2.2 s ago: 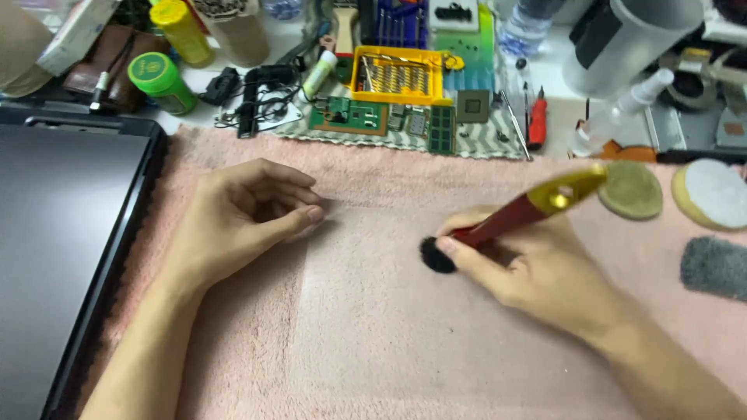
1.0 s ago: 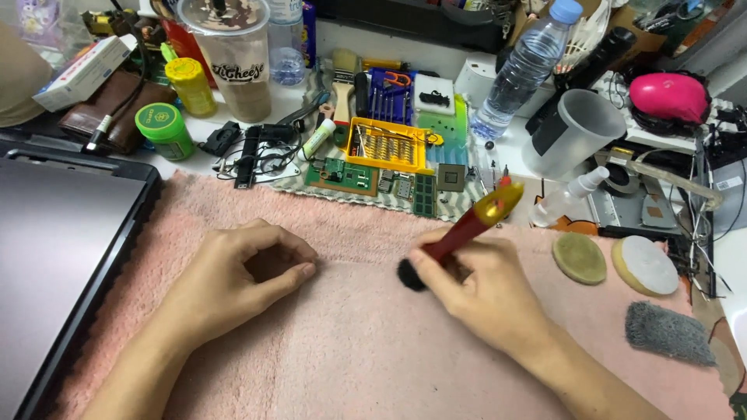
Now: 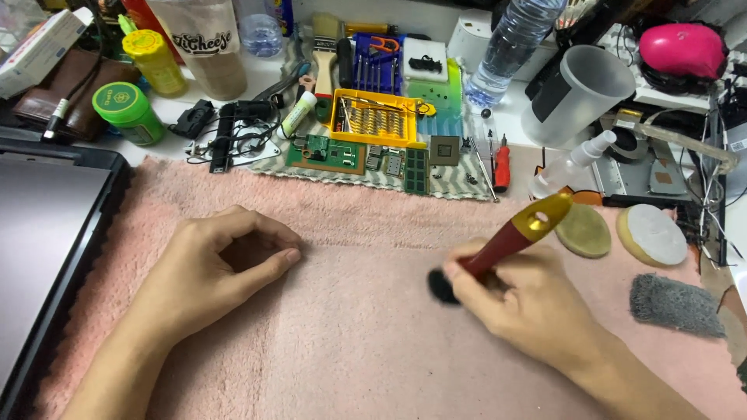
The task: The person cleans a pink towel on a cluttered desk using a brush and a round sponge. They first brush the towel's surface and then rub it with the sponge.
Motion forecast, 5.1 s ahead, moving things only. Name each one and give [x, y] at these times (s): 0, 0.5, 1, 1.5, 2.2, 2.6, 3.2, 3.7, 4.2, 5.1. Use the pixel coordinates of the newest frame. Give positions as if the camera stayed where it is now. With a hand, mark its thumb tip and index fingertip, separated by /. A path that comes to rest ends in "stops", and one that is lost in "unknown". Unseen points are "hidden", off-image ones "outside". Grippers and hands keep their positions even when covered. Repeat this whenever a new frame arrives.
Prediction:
red and gold brush with black bristles: [498, 249] [493, 304] [512, 324] [508, 321] [490, 376] outside [520, 362] [489, 333] [494, 311] [490, 256]
right hand: [450, 278]/[438, 279] [440, 330]/[434, 337] [442, 329]/[427, 315] [456, 333]/[453, 328] [434, 376]/[421, 362] outside [473, 375]/[479, 387] [450, 358]/[434, 349] [450, 343]/[435, 340] [451, 284]/[438, 282]

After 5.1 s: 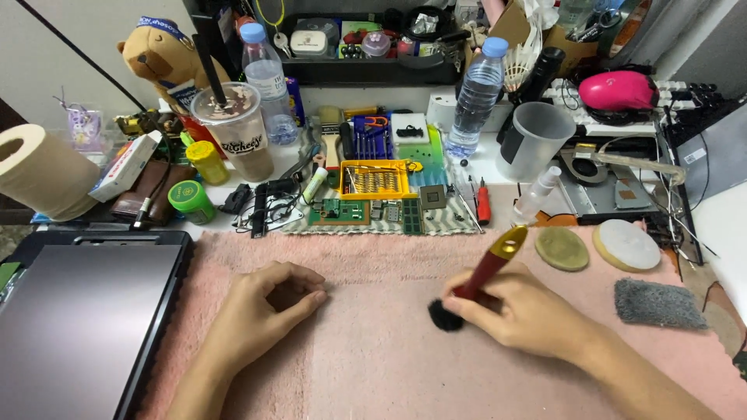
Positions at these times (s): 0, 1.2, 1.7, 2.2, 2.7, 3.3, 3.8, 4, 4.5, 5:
red and gold brush with black bristles: [479, 278] [511, 303] [533, 310] [541, 304] [520, 332] [572, 412] outside outside [564, 386] [563, 405]
right hand: [449, 305]/[440, 306] [476, 322]/[465, 318] [498, 335]/[487, 339] [506, 321]/[498, 323] [490, 344]/[483, 347] [551, 391]/[512, 360] [521, 418]/[489, 385] outside/[512, 402] [527, 397]/[521, 400] [526, 413]/[509, 409]

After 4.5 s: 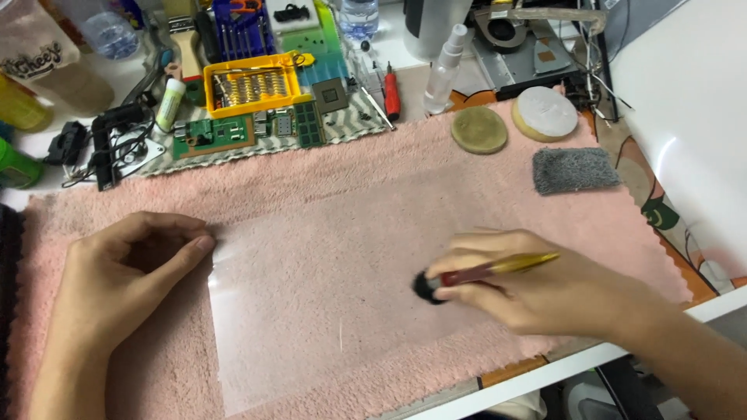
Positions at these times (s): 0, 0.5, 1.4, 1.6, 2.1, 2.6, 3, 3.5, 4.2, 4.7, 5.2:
red and gold brush with black bristles: [479, 273] [477, 291] [464, 210] [447, 165] [430, 156] [466, 173] [473, 200] [506, 226] [566, 245] [527, 207] [498, 193]
right hand: [443, 292]/[439, 296] [439, 309]/[427, 307] [435, 245]/[429, 253] [420, 196]/[410, 197] [403, 192]/[399, 194] [439, 212]/[427, 219] [457, 239]/[443, 243] [482, 259]/[477, 268] [524, 277]/[514, 285] [491, 233]/[470, 238] [475, 221]/[453, 223]

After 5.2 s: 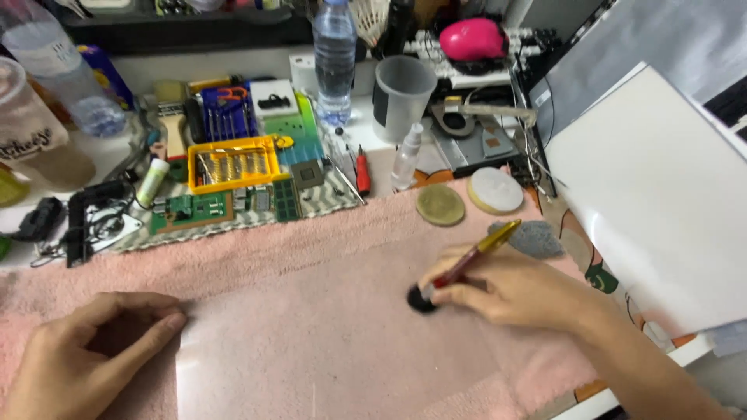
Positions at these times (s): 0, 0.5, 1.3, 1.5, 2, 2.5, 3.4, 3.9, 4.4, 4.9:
red and gold brush with black bristles: [460, 267] [448, 227] [219, 272] [217, 275] [243, 290] [284, 264] [365, 239] [414, 235] [449, 230] [464, 200]
left hand: [174, 323]/[179, 311] [184, 332]/[194, 320] [156, 362]/[192, 316] [153, 334]/[193, 319] [137, 332]/[193, 315] [144, 344]/[188, 322] [171, 339]/[191, 319] [178, 340]/[192, 323] [176, 332]/[186, 317] [165, 341]/[173, 318]
right hand: [441, 294]/[421, 295] [418, 263]/[422, 269] [180, 311]/[185, 309] [181, 328]/[194, 326] [201, 328]/[200, 323] [251, 290]/[250, 291] [333, 261]/[333, 259] [380, 275]/[375, 279] [404, 258]/[392, 249] [425, 231]/[420, 236]

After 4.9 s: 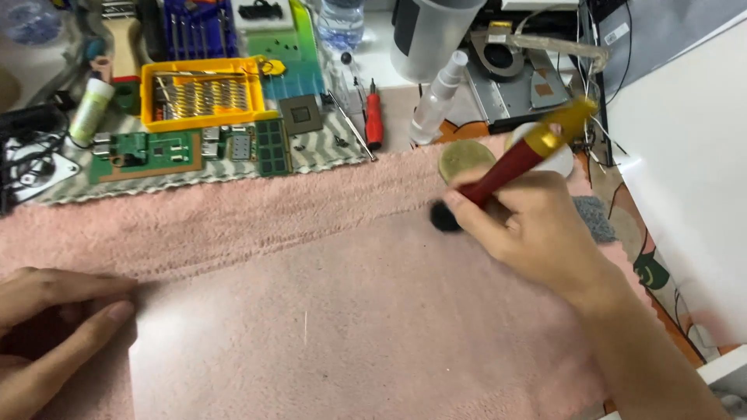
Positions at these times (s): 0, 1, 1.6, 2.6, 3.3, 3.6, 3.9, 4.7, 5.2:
red and gold brush with black bristles: [509, 167] [521, 217] [490, 229] [400, 238] [331, 266] [304, 266] [260, 268] [176, 333] outside
left hand: [122, 316]/[133, 288] [131, 312]/[139, 286] [131, 311]/[141, 288] [130, 310]/[147, 289] [119, 314]/[137, 298] [109, 309]/[133, 293] [103, 310]/[130, 293] [111, 307]/[132, 289] [110, 305]/[131, 289]
right hand: [451, 204]/[442, 208] [451, 265]/[442, 267] [420, 276]/[401, 271] [352, 293]/[354, 292] [287, 320]/[297, 323] [263, 333]/[265, 329] [213, 341]/[222, 341] [120, 373]/[118, 351] outside

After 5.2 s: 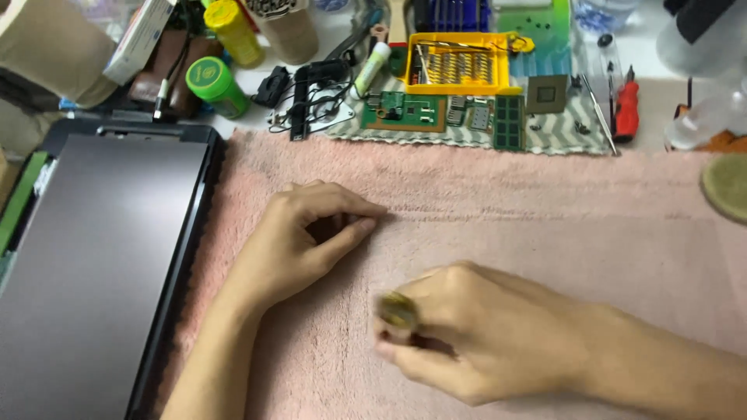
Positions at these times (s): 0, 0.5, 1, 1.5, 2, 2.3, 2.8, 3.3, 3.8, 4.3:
red and gold brush with black bristles: [394, 320] [432, 317] [510, 310] [557, 315] [646, 298] [679, 321] outside outside outside outside
left hand: [372, 227]/[387, 219] [376, 225]/[388, 217] [371, 226]/[382, 218] [369, 229]/[383, 217] [370, 230]/[383, 218] [368, 231]/[381, 217] [370, 228]/[380, 219] [354, 231]/[361, 198] [356, 234]/[359, 217] [359, 229]/[361, 211]
right hand: [377, 352]/[423, 350] [436, 310]/[430, 315] [495, 329]/[538, 336] [514, 334]/[497, 327] [588, 325]/[622, 363] [604, 349]/[602, 366] [623, 311]/[591, 298] [698, 359]/[681, 388] [707, 336]/[681, 336] outside

